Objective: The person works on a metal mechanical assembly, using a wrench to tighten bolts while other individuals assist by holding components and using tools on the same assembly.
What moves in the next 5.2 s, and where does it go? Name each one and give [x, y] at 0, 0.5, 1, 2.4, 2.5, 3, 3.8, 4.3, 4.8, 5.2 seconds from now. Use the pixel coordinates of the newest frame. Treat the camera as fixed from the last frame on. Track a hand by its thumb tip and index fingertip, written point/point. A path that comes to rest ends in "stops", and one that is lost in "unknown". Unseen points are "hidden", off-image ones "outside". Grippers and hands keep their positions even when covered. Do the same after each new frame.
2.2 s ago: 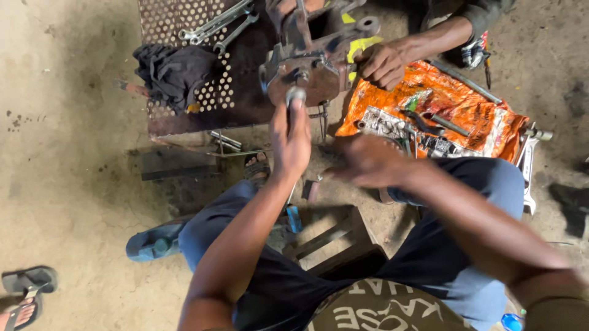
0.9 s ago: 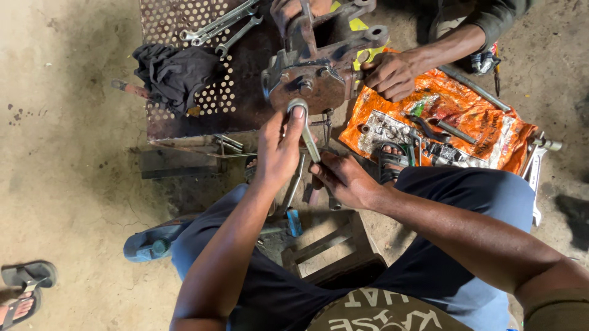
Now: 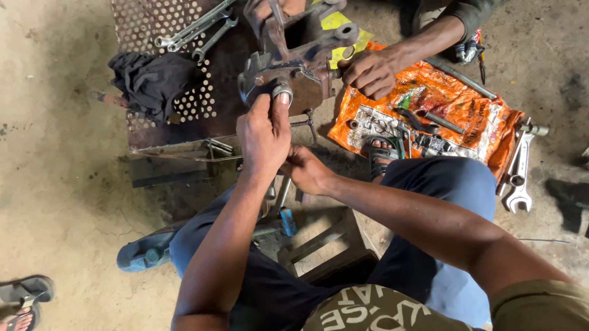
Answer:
large silver offset ring wrench: [283, 138] [283, 145] [327, 124] [462, 26] [474, 51] [455, 60] [416, 75] [336, 117] [313, 109] [311, 110]
left hand: [285, 97]/[275, 116] [282, 95]/[278, 113] [279, 101]/[286, 107] [298, 108]/[284, 86] [297, 106]/[281, 85] [296, 104]/[282, 89] [294, 103]/[275, 100] [293, 107]/[275, 103] [289, 108]/[286, 94] [287, 109]/[281, 100]
right hand: [278, 168]/[267, 164] [276, 172]/[262, 162] [338, 144]/[339, 133] [463, 44]/[443, 74] [500, 42]/[462, 75] [483, 37]/[450, 70] [422, 50]/[412, 59] [327, 122]/[324, 104] [310, 104]/[296, 83] [307, 103]/[296, 85]

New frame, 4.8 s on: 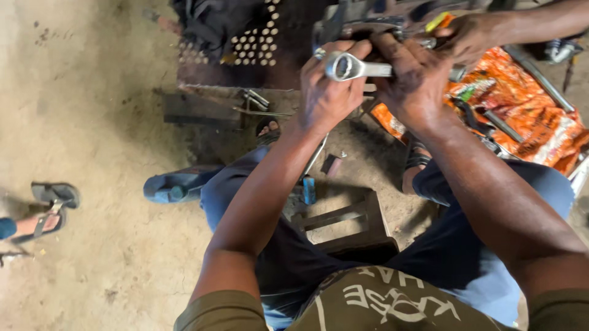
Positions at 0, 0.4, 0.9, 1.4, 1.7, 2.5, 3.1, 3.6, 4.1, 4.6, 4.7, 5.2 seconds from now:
large silver offset ring wrench: [387, 70] [384, 70] [385, 69] [397, 79] [436, 70] [452, 68] [408, 67] [396, 68] [397, 66] [399, 67] [400, 66] [398, 58]
left hand: [362, 62]/[366, 44] [358, 63]/[357, 51] [362, 65]/[354, 50] [360, 63]/[359, 41] [371, 58]/[362, 40] [370, 57]/[357, 45] [372, 65]/[353, 48] [380, 62]/[355, 59] [376, 63]/[352, 58] [372, 59]/[355, 58] [376, 63]/[358, 57] [376, 61]/[360, 57]
right hand: [382, 65]/[379, 34] [379, 62]/[378, 36] [376, 59]/[377, 36] [387, 63]/[390, 28] [410, 50]/[418, 30] [414, 56]/[423, 41] [385, 68]/[382, 31] [373, 62]/[373, 34] [368, 60]/[375, 39] [370, 60]/[379, 34] [369, 61]/[379, 32] [373, 52]/[384, 30]

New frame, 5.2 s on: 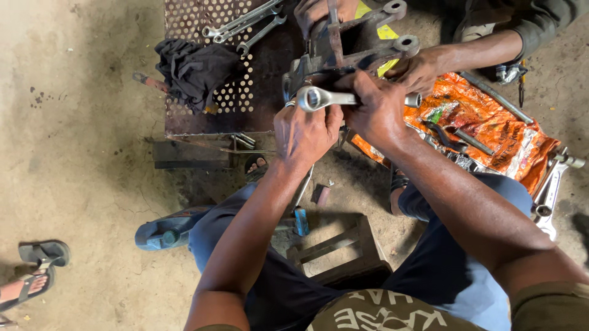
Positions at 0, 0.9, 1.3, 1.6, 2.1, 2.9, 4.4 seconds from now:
large silver offset ring wrench: [355, 98] [354, 107] [356, 106] [352, 113] [352, 112] [345, 126] [376, 120]
left hand: [337, 103]/[323, 100] [335, 105]/[322, 107] [335, 106]/[322, 109] [339, 106]/[318, 113] [341, 107]/[317, 111] [333, 108]/[314, 106] [331, 109]/[315, 102]
right hand: [334, 95]/[338, 78] [335, 109]/[329, 85] [333, 105]/[333, 87] [331, 109]/[329, 87] [334, 110]/[328, 88] [335, 124]/[335, 80] [361, 118]/[362, 95]

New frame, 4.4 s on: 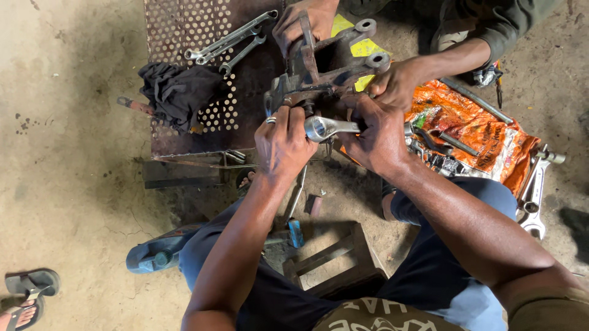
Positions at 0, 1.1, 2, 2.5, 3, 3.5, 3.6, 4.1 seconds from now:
large silver offset ring wrench: [359, 128] [387, 72] [389, 93] [393, 93] [396, 94] [391, 88] [393, 83] [396, 86]
rusty cast metal assembly with mounting arms: [320, 72] [320, 75] [324, 89] [323, 92] [331, 91] [328, 88] [327, 83] [326, 81]
left hand: [315, 118]/[299, 112] [319, 120]/[301, 132] [263, 49]/[280, 68] [306, 130]/[275, 93] [313, 95]/[299, 123] [303, 93]/[297, 119] [282, 72]/[270, 93] [303, 143]/[277, 72]
right hand: [345, 126]/[344, 104] [363, 65]/[361, 47] [373, 82]/[376, 52] [375, 86]/[373, 54] [380, 91]/[387, 48] [377, 80]/[391, 54] [376, 80]/[393, 52] [375, 82]/[384, 45]

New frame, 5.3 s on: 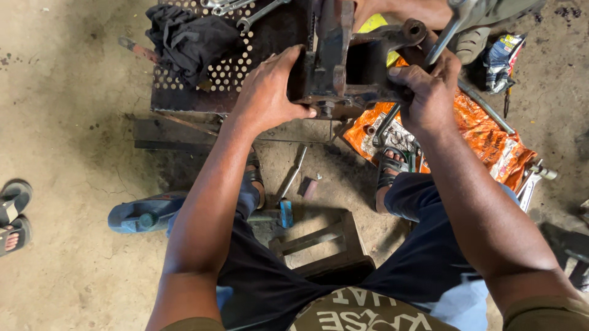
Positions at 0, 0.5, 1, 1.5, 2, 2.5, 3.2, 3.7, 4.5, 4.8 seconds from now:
large silver offset ring wrench: [420, 74] [418, 73] [419, 74] [420, 73] [423, 73] [420, 82] [422, 80] [432, 128] [438, 156] [418, 160]
rusty cast metal assembly with mounting arms: [346, 63] [345, 62] [346, 61] [348, 61] [345, 56] [345, 64] [348, 62] [344, 80] [308, 93] [327, 78]
left hand: [312, 114]/[297, 46] [311, 114]/[298, 47] [314, 114]/[301, 47] [314, 114]/[300, 45] [316, 105]/[311, 110] [319, 105]/[334, 116] [303, 99]/[288, 76] [319, 118]/[318, 48] [320, 124]/[304, 67] [310, 125]/[300, 66]
right hand: [399, 70]/[420, 34] [397, 72]/[414, 31] [399, 69]/[422, 34] [400, 69]/[425, 35] [402, 65]/[423, 35] [401, 70]/[429, 37] [406, 65]/[431, 32] [515, 148]/[527, 144] [416, 180]/[421, 182] [423, 178]/[432, 171]

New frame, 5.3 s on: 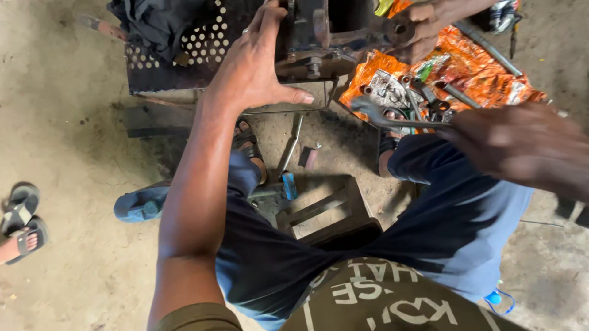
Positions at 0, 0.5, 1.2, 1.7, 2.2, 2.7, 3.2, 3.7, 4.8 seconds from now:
slim silver offset ring wrench: [433, 125] [379, 94] [375, 103] [374, 112] [378, 110] [379, 112] [380, 96] [346, 162] [334, 169]
rusty cast metal assembly with mounting arms: [329, 28] [329, 33] [329, 28] [335, 29] [327, 27] [326, 30] [322, 17] [337, 16] [334, 22]
left hand: [306, 99]/[279, 11] [306, 87]/[276, 15] [300, 73]/[283, 14] [288, 72]/[285, 6] [299, 19]/[297, 17] [297, 19]/[301, 1] [295, 8]/[299, 0] outside [305, 6]/outside
right hand: [456, 133]/[469, 131] [405, 111]/[425, 107] [383, 117]/[397, 116] [380, 129]/[390, 124] [403, 130]/[412, 124] [403, 128]/[414, 124] [399, 118]/[403, 114] [370, 162]/[373, 161] [355, 171]/[356, 168]

